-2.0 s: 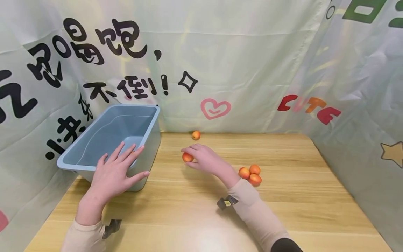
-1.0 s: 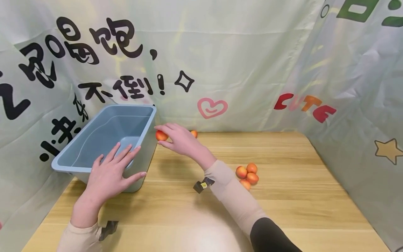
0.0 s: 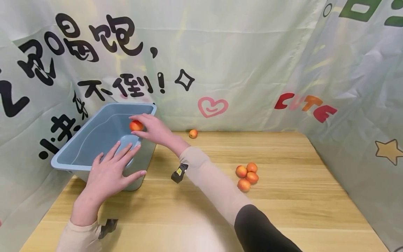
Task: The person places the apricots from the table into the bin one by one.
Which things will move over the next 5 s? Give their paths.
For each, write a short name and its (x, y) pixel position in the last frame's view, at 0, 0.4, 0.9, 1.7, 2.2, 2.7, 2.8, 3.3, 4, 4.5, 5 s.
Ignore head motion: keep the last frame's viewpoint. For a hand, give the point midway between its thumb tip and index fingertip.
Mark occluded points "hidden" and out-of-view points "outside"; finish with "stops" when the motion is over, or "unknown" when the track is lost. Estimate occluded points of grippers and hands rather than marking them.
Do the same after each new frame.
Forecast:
right hand: (133, 126) (133, 126) (141, 129) (160, 141) (176, 148) (193, 155) (196, 156) (211, 164) (232, 182) (243, 186) (243, 186)

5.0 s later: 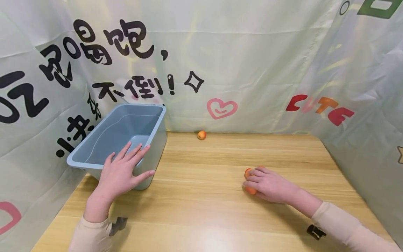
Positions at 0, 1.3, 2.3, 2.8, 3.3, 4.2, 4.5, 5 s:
orange apricot: (251, 188) (227, 177) (205, 164) (192, 157) (183, 145) (162, 131) (155, 129) (148, 127)
right hand: (252, 189) (228, 179) (207, 166) (193, 159) (183, 146) (161, 132) (154, 129) (146, 128)

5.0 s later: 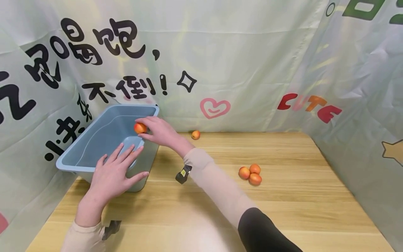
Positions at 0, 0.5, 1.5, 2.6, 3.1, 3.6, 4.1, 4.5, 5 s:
right hand: (139, 129) (138, 129) (155, 135) (185, 152) (197, 158) (211, 164) (226, 167) (235, 169) (243, 172)

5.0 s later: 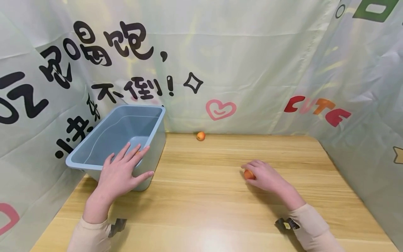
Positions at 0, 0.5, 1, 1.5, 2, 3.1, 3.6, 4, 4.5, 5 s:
orange apricot: (249, 174) (249, 175) (242, 173) (233, 169) (222, 165) (187, 150) (170, 140) (153, 133) (147, 131) hidden
right hand: (248, 174) (250, 175) (242, 174) (232, 171) (221, 167) (185, 152) (167, 141) (150, 135) (143, 133) (143, 134)

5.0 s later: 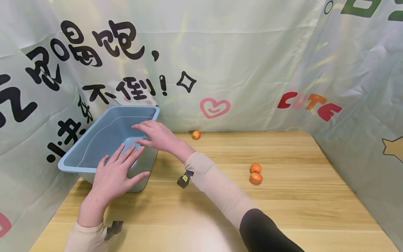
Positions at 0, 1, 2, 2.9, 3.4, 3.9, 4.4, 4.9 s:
right hand: (136, 135) (159, 144) (192, 151) (222, 159) (237, 165) (250, 173) (254, 179) (252, 177)

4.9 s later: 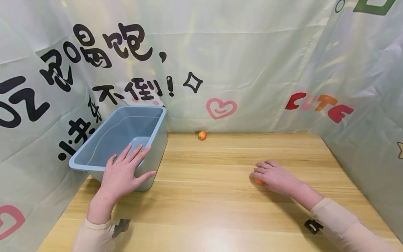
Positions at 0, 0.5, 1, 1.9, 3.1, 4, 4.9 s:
orange apricot: (259, 180) (251, 174) (241, 170) (218, 160) (176, 135) (150, 126) hidden
right hand: (259, 179) (250, 175) (240, 171) (218, 161) (176, 136) (148, 127) (147, 130)

